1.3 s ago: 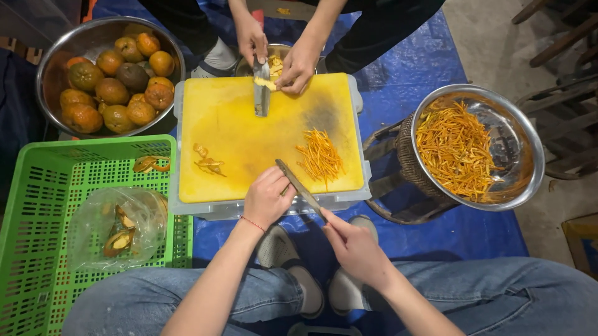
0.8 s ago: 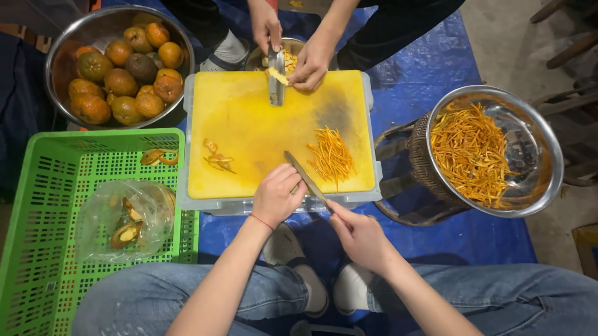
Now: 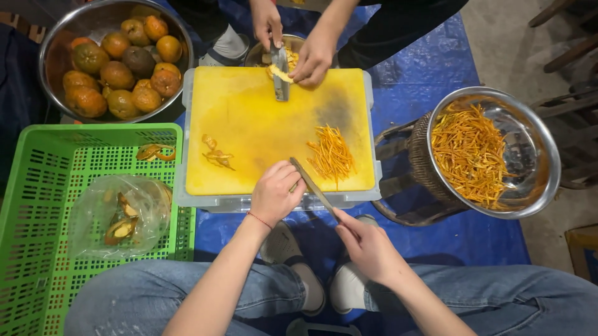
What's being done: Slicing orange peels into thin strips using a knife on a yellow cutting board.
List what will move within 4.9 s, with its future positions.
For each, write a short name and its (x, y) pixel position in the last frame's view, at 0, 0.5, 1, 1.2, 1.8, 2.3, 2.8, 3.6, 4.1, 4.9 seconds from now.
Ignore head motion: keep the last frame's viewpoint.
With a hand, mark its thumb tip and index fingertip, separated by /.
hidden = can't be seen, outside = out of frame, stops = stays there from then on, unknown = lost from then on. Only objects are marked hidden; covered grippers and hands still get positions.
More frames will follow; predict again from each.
knife with red handle: (316, 190) (315, 192) (305, 178) (315, 187) (305, 181) (317, 193) (307, 182) (324, 191) (337, 188) (335, 181)
small piece of orange peel: (293, 187) (294, 188) (292, 187) (292, 188) (291, 189) (293, 189) (292, 190) (287, 187) (268, 169) hidden
left hand: (302, 176)/(301, 181) (303, 178)/(301, 181) (300, 177)/(302, 179) (302, 178)/(303, 179) (301, 177)/(301, 183) (302, 178)/(301, 178) (302, 178)/(301, 177) (294, 177)/(296, 178) (276, 159)/(278, 158) (330, 171)/(331, 162)
right hand: (340, 228)/(332, 208) (341, 229)/(334, 210) (329, 214)/(323, 197) (339, 224)/(334, 204) (331, 216)/(324, 197) (345, 232)/(336, 212) (334, 217)/(326, 200) (348, 225)/(337, 207) (357, 212)/(342, 201) (347, 216)/(344, 194)

